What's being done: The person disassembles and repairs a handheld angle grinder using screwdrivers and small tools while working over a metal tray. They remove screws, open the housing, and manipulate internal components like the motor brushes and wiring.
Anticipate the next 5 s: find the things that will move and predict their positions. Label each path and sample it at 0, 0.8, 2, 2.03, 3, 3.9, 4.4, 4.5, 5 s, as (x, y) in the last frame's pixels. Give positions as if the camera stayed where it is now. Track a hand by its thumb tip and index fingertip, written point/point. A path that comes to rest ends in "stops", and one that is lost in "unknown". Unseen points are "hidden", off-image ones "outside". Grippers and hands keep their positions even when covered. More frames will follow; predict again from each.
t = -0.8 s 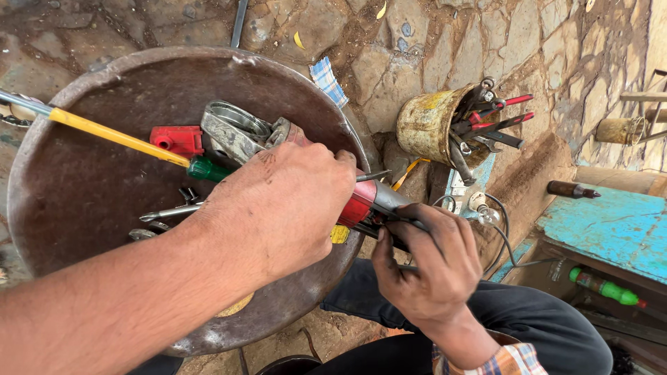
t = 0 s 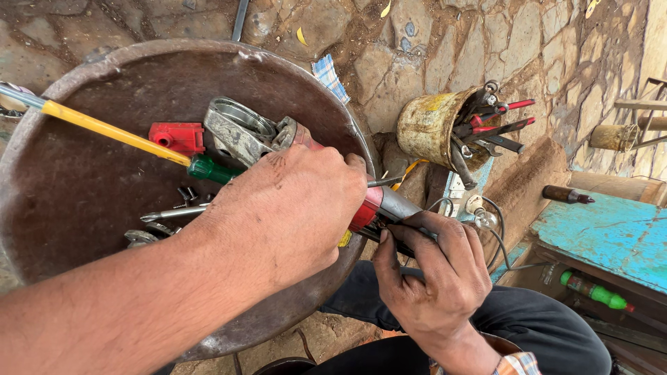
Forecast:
red and black angle grinder: (356, 201) (355, 196) (354, 200) (355, 200) (361, 199) (356, 196) (342, 176) (343, 177) (347, 168)
small dark screwdriver: (372, 183) (373, 194) (374, 197) (375, 197) (372, 188) (364, 181) (328, 137) (321, 127) (114, 291)
left hand: (321, 224)/(326, 199) (325, 231)/(327, 201) (319, 237)/(321, 212) (317, 239)/(319, 214) (314, 229)/(325, 203) (309, 218)/(320, 190) (312, 182)/(302, 143) (313, 170)/(297, 137) (138, 315)/(131, 269)
right hand: (391, 235)/(399, 226) (391, 239)/(399, 232) (393, 243)/(411, 217) (393, 242)/(410, 215) (388, 231)/(404, 207) (382, 230)/(398, 191) (381, 212)/(406, 166) (395, 214)/(426, 159) (425, 202)/(443, 141)

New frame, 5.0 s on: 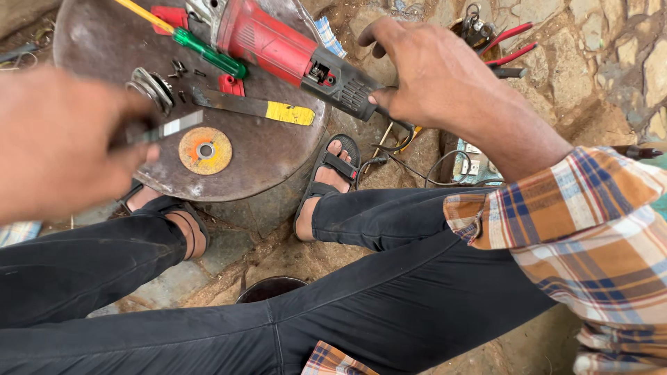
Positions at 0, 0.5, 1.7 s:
red and black angle grinder: (281, 52) (279, 66) (288, 53)
small dark screwdriver: (141, 134) (137, 113) (211, 10)
small red plastic cap: (231, 84) (231, 84) (294, 108)
left hand: (152, 150)/(153, 130) (126, 141)/(114, 132) (218, 58)/(225, 39)
right hand: (374, 99)/(375, 41) (343, 102)/(342, 56) (314, 117)/(316, 117)

